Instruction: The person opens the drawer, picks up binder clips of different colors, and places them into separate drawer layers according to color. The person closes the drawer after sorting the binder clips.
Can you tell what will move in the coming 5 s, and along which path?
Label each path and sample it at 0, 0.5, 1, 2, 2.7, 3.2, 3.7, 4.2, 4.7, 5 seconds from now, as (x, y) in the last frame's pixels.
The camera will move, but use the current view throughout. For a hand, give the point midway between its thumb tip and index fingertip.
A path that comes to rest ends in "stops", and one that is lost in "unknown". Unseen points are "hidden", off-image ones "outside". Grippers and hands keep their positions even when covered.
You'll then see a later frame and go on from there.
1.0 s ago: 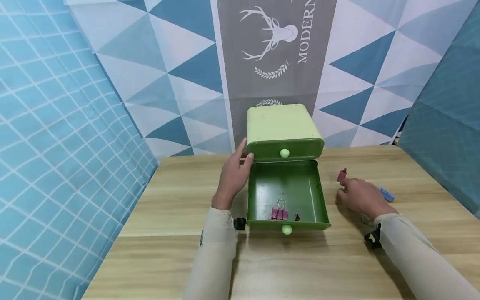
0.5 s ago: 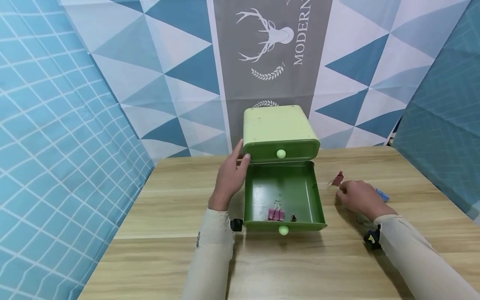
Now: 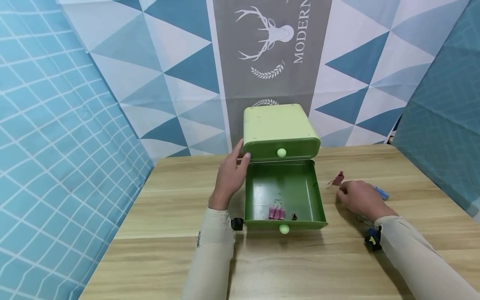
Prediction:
pink binder clip: (337, 179) (336, 180) (334, 181) (336, 179) (333, 177) (328, 178) (313, 181) (291, 186) (279, 194) (283, 202)
right hand: (338, 195) (337, 193) (337, 193) (342, 185) (343, 178) (341, 176) (324, 179) (302, 184) (287, 192) (289, 192)

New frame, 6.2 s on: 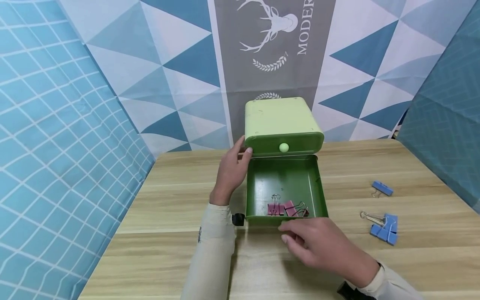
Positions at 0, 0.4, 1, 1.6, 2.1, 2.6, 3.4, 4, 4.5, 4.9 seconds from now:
green drawer with round knob: (285, 191) (285, 191) (288, 189) (287, 181) (284, 174) (281, 168) (271, 166) stops
right hand: (278, 236) (276, 239) (279, 228) (279, 206) (274, 189) (271, 179) (274, 172) (273, 158) (277, 153) (278, 162)

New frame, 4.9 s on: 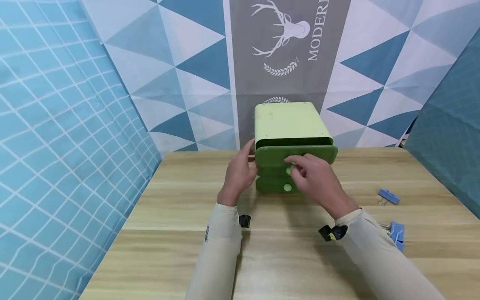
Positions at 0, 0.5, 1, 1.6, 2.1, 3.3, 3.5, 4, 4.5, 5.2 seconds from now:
green drawer with round knob: (295, 152) (297, 162) (297, 169) (297, 173) stops
right hand: (286, 165) (287, 185) (289, 205) (289, 216) (294, 226) (337, 221) (345, 219) (360, 219) (379, 220) (389, 227)

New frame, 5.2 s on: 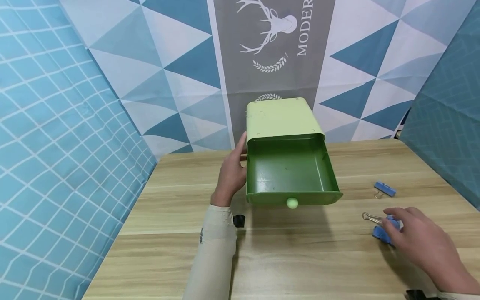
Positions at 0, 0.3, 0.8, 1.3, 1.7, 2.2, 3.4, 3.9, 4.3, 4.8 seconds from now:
blue binder clip: (383, 235) (383, 239) (374, 240) (369, 234) (362, 227) (358, 210) (349, 164) (337, 156) (318, 160) (298, 171)
right hand: (385, 220) (384, 221) (375, 222) (369, 221) (364, 215) (364, 200) (368, 163) (354, 154) (332, 156) (307, 167)

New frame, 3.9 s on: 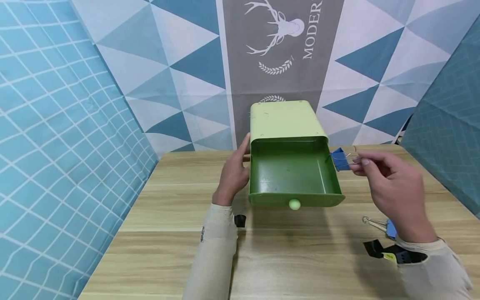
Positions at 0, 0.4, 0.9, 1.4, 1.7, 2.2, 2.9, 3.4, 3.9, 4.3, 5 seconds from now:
blue binder clip: (341, 159) (322, 162) (302, 173) (293, 182) (289, 187) stops
right hand: (358, 157) (335, 159) (311, 169) (303, 174) (303, 175) (317, 171) (351, 179) (363, 193) (373, 204) (386, 214) (392, 224)

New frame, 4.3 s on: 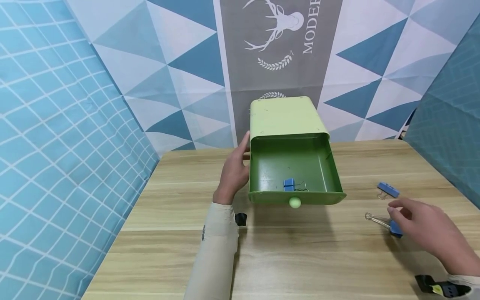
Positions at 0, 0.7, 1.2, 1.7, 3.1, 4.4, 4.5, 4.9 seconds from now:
blue binder clip: (395, 227) (396, 227) (395, 226) (396, 229) (386, 221) (369, 197) (368, 195) (369, 188)
right hand: (389, 210) (395, 221) (397, 226) (397, 230) (392, 213) (378, 191) (378, 189) (378, 182)

